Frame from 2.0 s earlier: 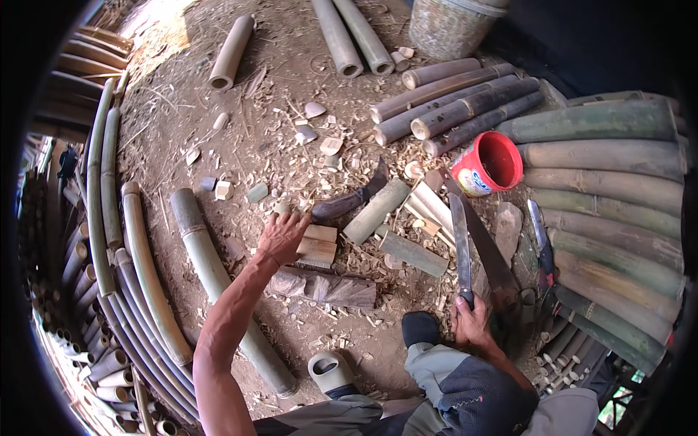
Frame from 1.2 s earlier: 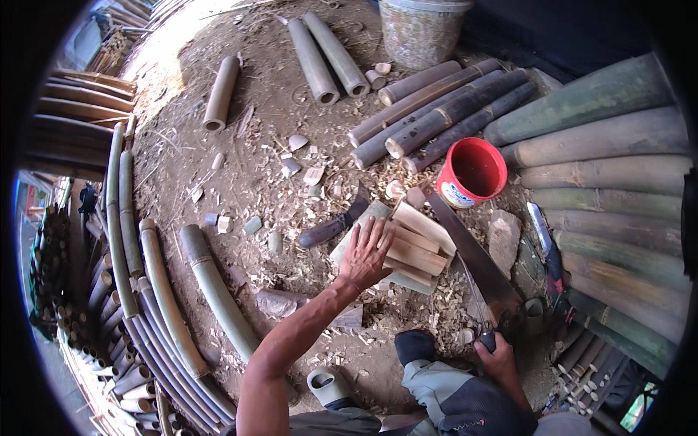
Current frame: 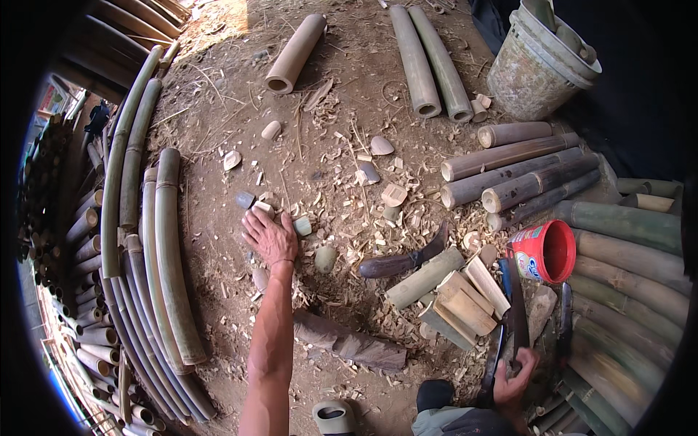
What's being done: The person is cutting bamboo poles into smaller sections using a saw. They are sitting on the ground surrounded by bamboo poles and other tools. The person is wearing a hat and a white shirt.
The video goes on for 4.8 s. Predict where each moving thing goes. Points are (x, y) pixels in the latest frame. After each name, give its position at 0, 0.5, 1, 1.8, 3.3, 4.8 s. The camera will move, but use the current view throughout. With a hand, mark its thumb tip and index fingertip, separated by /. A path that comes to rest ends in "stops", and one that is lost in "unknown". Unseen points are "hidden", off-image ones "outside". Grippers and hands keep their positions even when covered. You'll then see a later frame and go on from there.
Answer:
long machete: (494, 360) hidden hidden outside (483, 351) hidden
pale green bamboo tube: (414, 60) (414, 60) (404, 83) (422, 352) (336, 334) (307, 375)
tape measure: hidden hidden hidden hidden (453, 422) (394, 384)
left hand: (284, 214)/(253, 207) (289, 221)/(255, 212) (293, 218)/(258, 209) (330, 314)/(324, 259) (297, 384)/(272, 350) (234, 405)/(241, 404)
right hand: (502, 365)/(520, 351) (439, 125)/(472, 111) (414, 141)/(424, 138) (524, 384)/(499, 387) (459, 392)/(464, 381) (398, 372)/(390, 351)

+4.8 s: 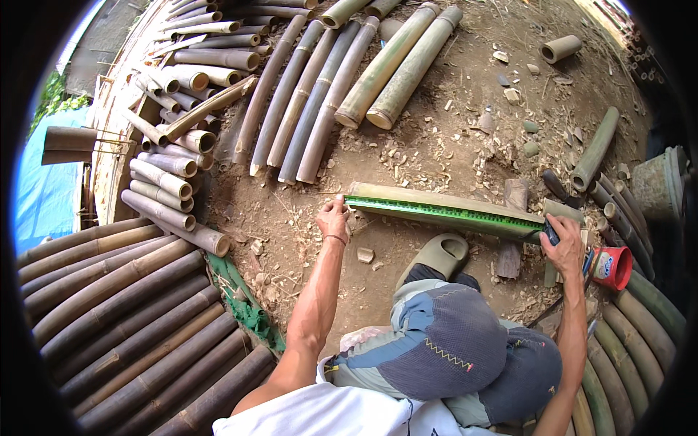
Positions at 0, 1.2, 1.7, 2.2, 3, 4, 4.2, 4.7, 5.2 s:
pale green bamboo tube: (447, 209) (455, 210) (457, 213) (461, 207) (453, 211) (470, 213) (473, 212) (478, 215) (479, 217)
tape measure: (551, 232) (559, 244) (557, 254) (522, 332) stops
hand saw with wooden handle: (572, 307) (572, 307) (572, 307) (572, 307) (524, 311) (571, 280) (551, 289) (541, 279) (538, 272)
left hand: (339, 193)/(341, 199) (519, 225)/(503, 204) (518, 229)/(506, 209) (506, 213)/(495, 196) (513, 220)/(513, 221) (522, 242)/(520, 205) (533, 221)/(511, 207) stops
right hand: (543, 236)/(549, 216) (540, 245)/(547, 229) (536, 255)/(542, 241) (503, 317)/(528, 311) (490, 386)/(508, 375) (537, 361)/(557, 345) (528, 351)/(549, 333) (520, 338)/(542, 318) (516, 330)/(538, 311)

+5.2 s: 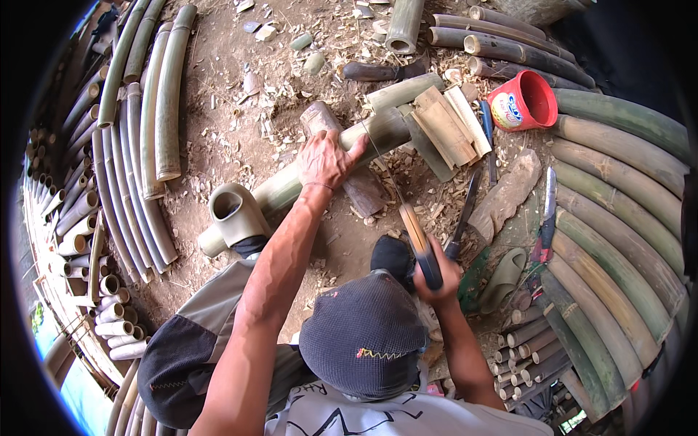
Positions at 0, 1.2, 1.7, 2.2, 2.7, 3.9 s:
hand saw with wooden handle: (396, 191) (415, 232) (417, 239) (417, 241) (418, 237) (383, 147)
left hand: (365, 137)/(336, 142) (360, 172)/(338, 137) (360, 169)/(340, 135) (362, 171)/(339, 136) (363, 167)/(339, 132) (372, 168)/(344, 130)
right hand: (421, 266)/(431, 233) (440, 321)/(451, 291) (442, 336)/(456, 308) (442, 334)/(454, 305) (443, 339)/(457, 308) (403, 223)/(415, 183)

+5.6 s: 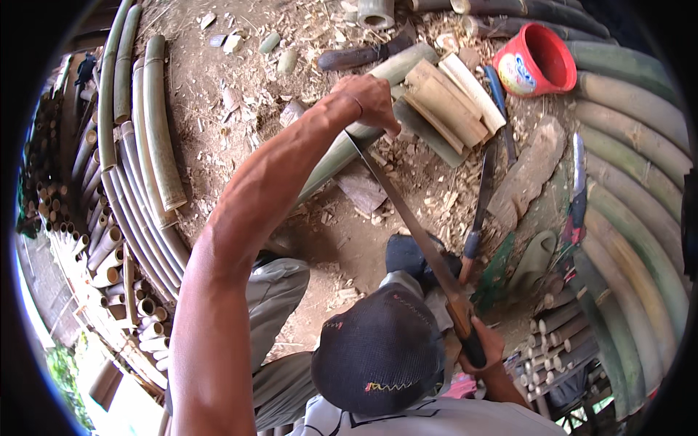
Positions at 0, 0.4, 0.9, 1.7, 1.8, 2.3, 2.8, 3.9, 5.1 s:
pale green bamboo tube: (318, 172) (321, 173) (321, 174) (333, 164) (319, 172) (325, 169) (330, 165) (316, 163) (288, 170)
hand saw with wooden handle: (414, 229) (415, 226) (417, 229) (365, 150) (406, 210) (401, 202) (396, 192) (390, 179) (375, 153)
left hand: (394, 133)/(374, 119) (390, 133)/(372, 118) (392, 131)/(369, 118) (399, 125)/(380, 110) (392, 126)/(371, 113) (394, 126)/(371, 114) (396, 127)/(373, 112) (389, 117)/(366, 101) (406, 74)/(397, 85)
right hand: (455, 329)/(467, 294) (444, 322)/(458, 289) (455, 326)/(466, 293) (412, 245)/(419, 198) (448, 302)/(455, 265) (440, 292)/(450, 252) (438, 286)/(446, 246) (439, 269)/(447, 229) (425, 229)/(426, 185)

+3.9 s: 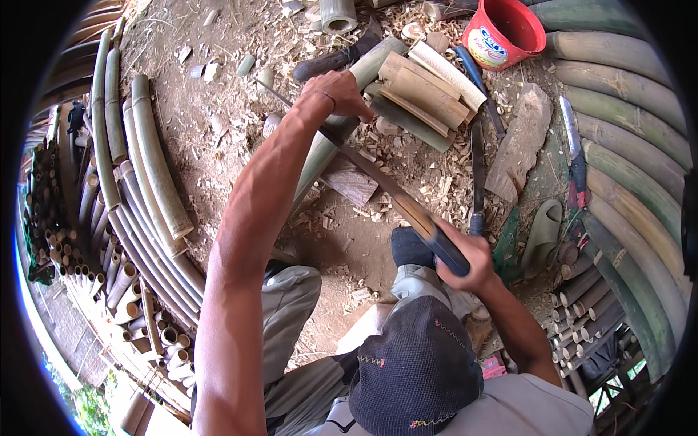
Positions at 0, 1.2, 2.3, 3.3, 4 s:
pale green bamboo tube: (309, 172) (282, 184) (282, 184) (282, 184) (307, 265)
grey-green bamboo tube: (338, 14) (338, 14) (338, 14) (367, 82) (287, 196)
hand saw with wooden handle: (376, 174) (357, 152) (521, 199) (520, 153) (520, 153)
short bamboo offcut: hidden (332, 99) (454, 34) stops
left hand: (368, 115)/(343, 103) (373, 70)/(369, 83) (297, 83)/(270, 89) (323, 231)/(302, 184) (302, 293)/(284, 259)
right hand: (441, 255)/(440, 213) (420, 218)/(413, 173) (500, 291)/(516, 270) (356, 97)/(366, 85) (322, 175)/(275, 166)

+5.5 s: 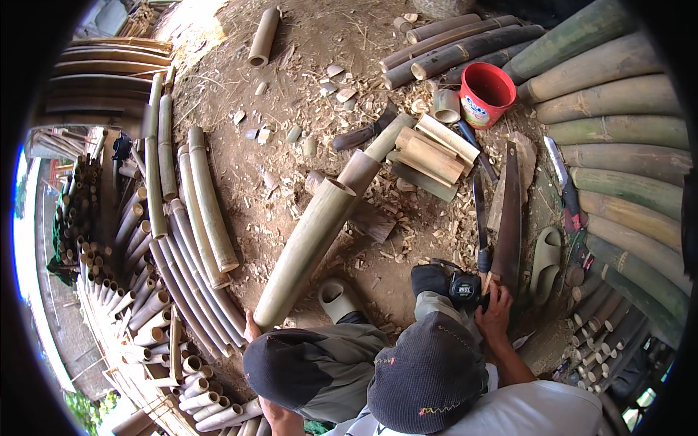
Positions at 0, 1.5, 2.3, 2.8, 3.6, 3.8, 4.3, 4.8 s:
pale green bamboo tube: (303, 253) (278, 237) (240, 183) stops
grey-green bamboo tube: (356, 177) (356, 177) (324, 233) (321, 235) (331, 233) stops
hand saw with wooden handle: (508, 229) (379, 153) (456, 129) (410, 188) (391, 203) (417, 222) (400, 212) (426, 235)
left hand: (247, 309)/(257, 314) (282, 313)/(254, 299) (348, 217)/(318, 188) (366, 205)/(336, 187) (354, 182)/(340, 191) stops
right hand: (481, 309)/(495, 282) (438, 216)/(432, 181) (483, 276)/(511, 202) (469, 263)/(471, 226) (433, 250)/(423, 217) (461, 279)/(454, 247) (459, 276)/(449, 244) (467, 286)/(460, 254)

